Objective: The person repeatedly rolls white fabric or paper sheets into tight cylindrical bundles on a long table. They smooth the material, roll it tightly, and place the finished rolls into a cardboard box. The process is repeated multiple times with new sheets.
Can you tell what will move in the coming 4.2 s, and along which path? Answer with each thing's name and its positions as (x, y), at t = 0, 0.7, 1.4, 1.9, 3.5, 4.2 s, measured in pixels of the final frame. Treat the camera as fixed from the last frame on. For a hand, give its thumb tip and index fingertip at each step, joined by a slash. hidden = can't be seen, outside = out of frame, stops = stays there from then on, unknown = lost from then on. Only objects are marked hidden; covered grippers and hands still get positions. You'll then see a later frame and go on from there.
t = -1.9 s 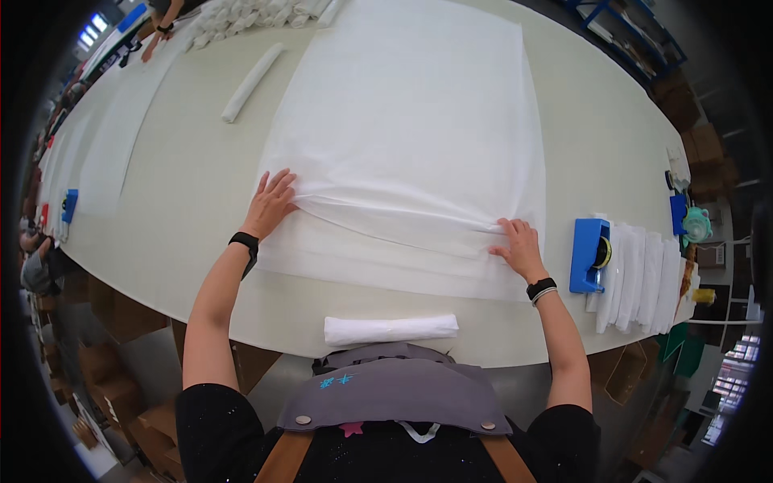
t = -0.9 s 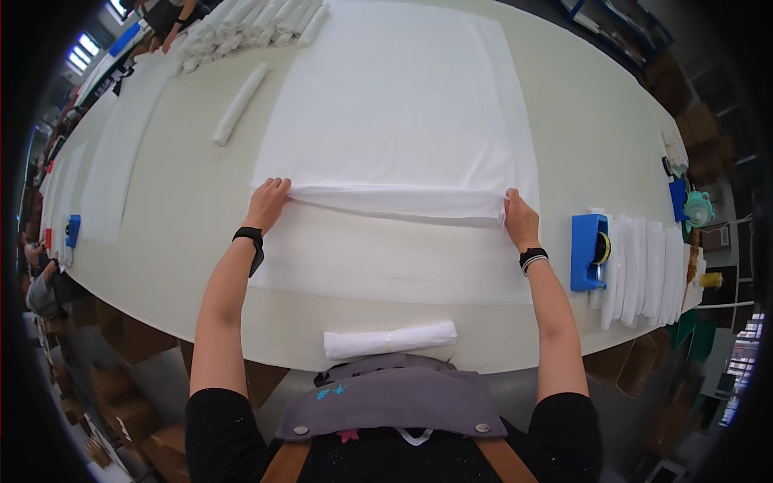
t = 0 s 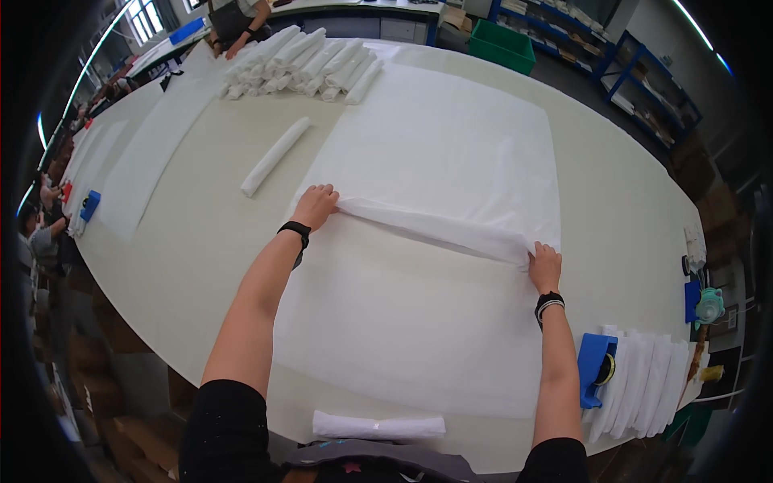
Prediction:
thin white sheet: (435, 205) (424, 270) (413, 332) (426, 284) (396, 347) (404, 342)
left hand: (333, 211)/(330, 203) (308, 272)/(305, 262) (291, 326)/(293, 316) (317, 265)/(318, 248) (245, 316)/(258, 318) (284, 305)/(273, 286)
right hand: (535, 260)/(535, 250) (524, 324)/(529, 306) (529, 376)/(526, 369) (535, 324)/(536, 310) (342, 360)/(357, 301) (340, 355)/(359, 300)

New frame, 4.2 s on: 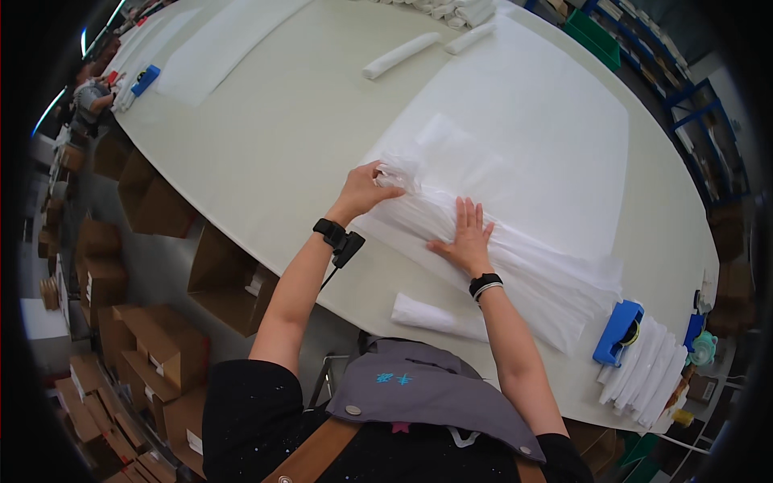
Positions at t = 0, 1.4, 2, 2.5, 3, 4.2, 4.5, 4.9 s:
thin white sheet: (495, 244) (525, 259) (531, 227) (524, 267) (510, 258) (510, 248) (501, 250) (524, 277)
left hand: (391, 182)/(379, 163) (479, 250)/(506, 228) (479, 254)/(507, 232) (467, 251)/(492, 246) (463, 255)/(492, 259) (483, 300)/(517, 288) (489, 305)/(519, 277) (491, 295)/(517, 271)
right hand: (426, 246)/(459, 198) (436, 252)/(446, 221) (447, 251)/(458, 226) (461, 295)/(463, 279) (534, 209)/(532, 214) (516, 165)/(525, 159) (528, 246)/(551, 222) (509, 317)/(535, 270)

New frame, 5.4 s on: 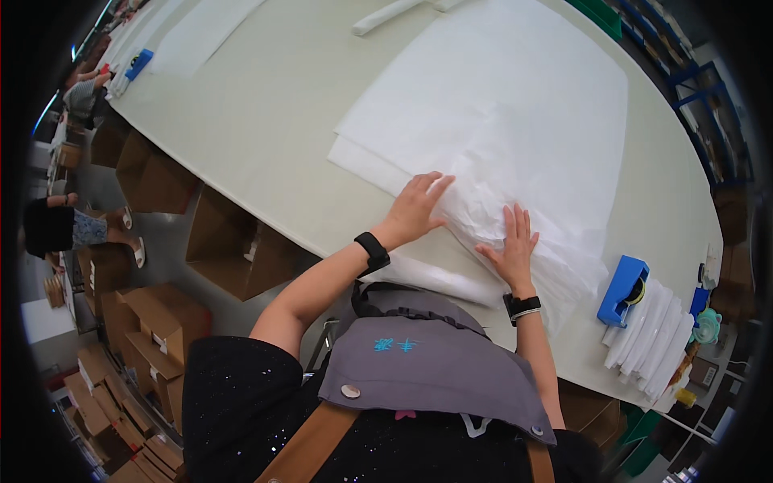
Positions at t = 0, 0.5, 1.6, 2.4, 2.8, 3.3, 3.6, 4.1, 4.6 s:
thin white sheet: (507, 223) (500, 225) (486, 232) (494, 234) (494, 230) (494, 225) (495, 221) (473, 203) (470, 202)
left hand: (448, 223)/(460, 181) (448, 237)/(465, 200) (461, 251)/(476, 222) (475, 269)/(493, 231) unknown
right hand: (474, 247)/(506, 206) (471, 255)/(490, 217) (508, 257)/(522, 234) (538, 260)/(558, 240) (542, 264)/(540, 249) (548, 285)/(542, 278) (546, 254)/(555, 247) (493, 243)/(493, 217) (493, 250)/(476, 219)

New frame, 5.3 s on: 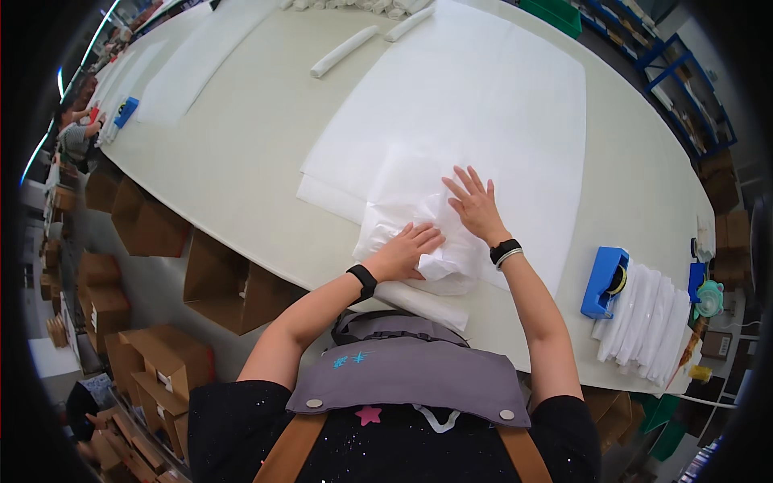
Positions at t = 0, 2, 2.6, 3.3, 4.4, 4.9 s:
left hand: (419, 278)/(444, 238) (433, 246)/(433, 237) (388, 243)/(401, 232) (445, 254)/(460, 230) (394, 238)/(403, 206) (437, 240)/(432, 219)
right hand: (450, 203)/(446, 182) (460, 263)/(436, 243) (459, 248)/(449, 241) (464, 227)/(462, 226) (450, 245)/(457, 231) (440, 247)/(446, 220)

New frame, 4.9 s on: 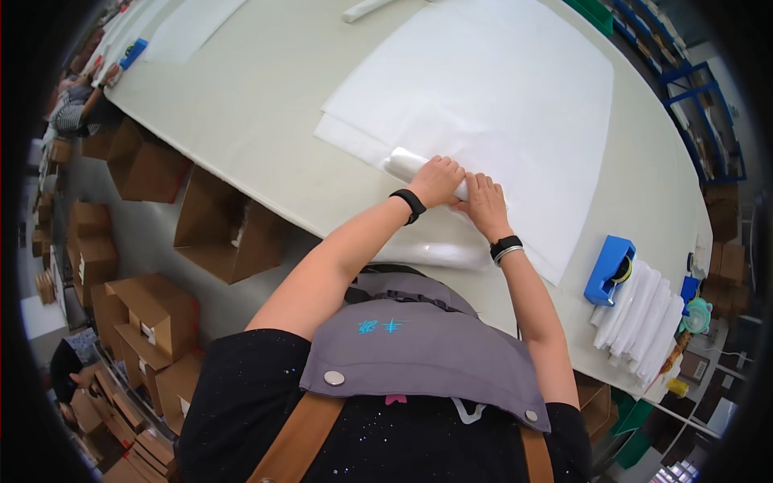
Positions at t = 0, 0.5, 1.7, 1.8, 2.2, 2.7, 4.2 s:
thin white sheet: (444, 176) (440, 170) (443, 163) (443, 163) (447, 168) (447, 167) (439, 158)
left hand: (454, 198)/(452, 176) (453, 201)/(458, 170) (439, 190)/(447, 161) (456, 196)/(462, 166) (460, 188)/(459, 165) (462, 188)/(459, 165) (411, 145)/(409, 128)
right hand: (457, 205)/(467, 179) (458, 196)/(465, 180) (458, 180)/(468, 173) (463, 178)/(468, 169) (493, 191)/(493, 180) (478, 181)/(479, 170) (473, 184)/(477, 167)

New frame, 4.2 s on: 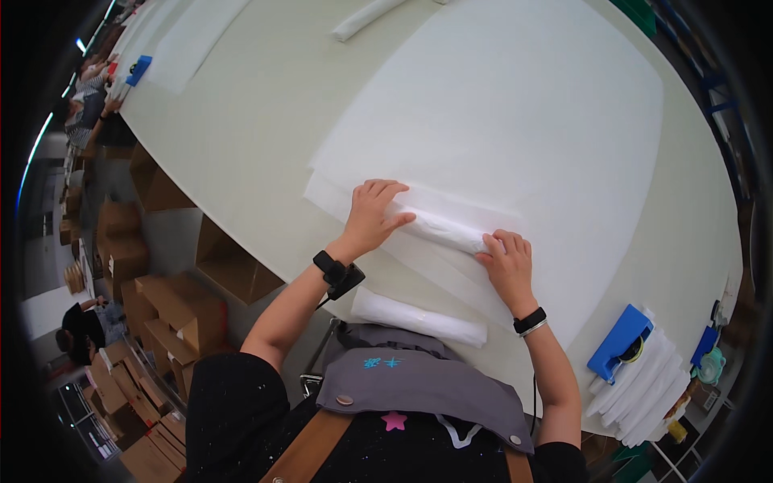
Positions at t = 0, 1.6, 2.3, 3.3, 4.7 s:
thin white sheet: (442, 228) (445, 229) (453, 211) (417, 294) (386, 324)
left hand: (410, 213)/(407, 193) (461, 261)/(464, 225) (474, 233)/(471, 207) (408, 313)/(414, 281) (370, 358)/(381, 312)
right hand: (481, 254)/(487, 238) (484, 255)/(487, 238) (497, 231)/(507, 212) (475, 300)/(490, 298) (416, 355)/(417, 325)

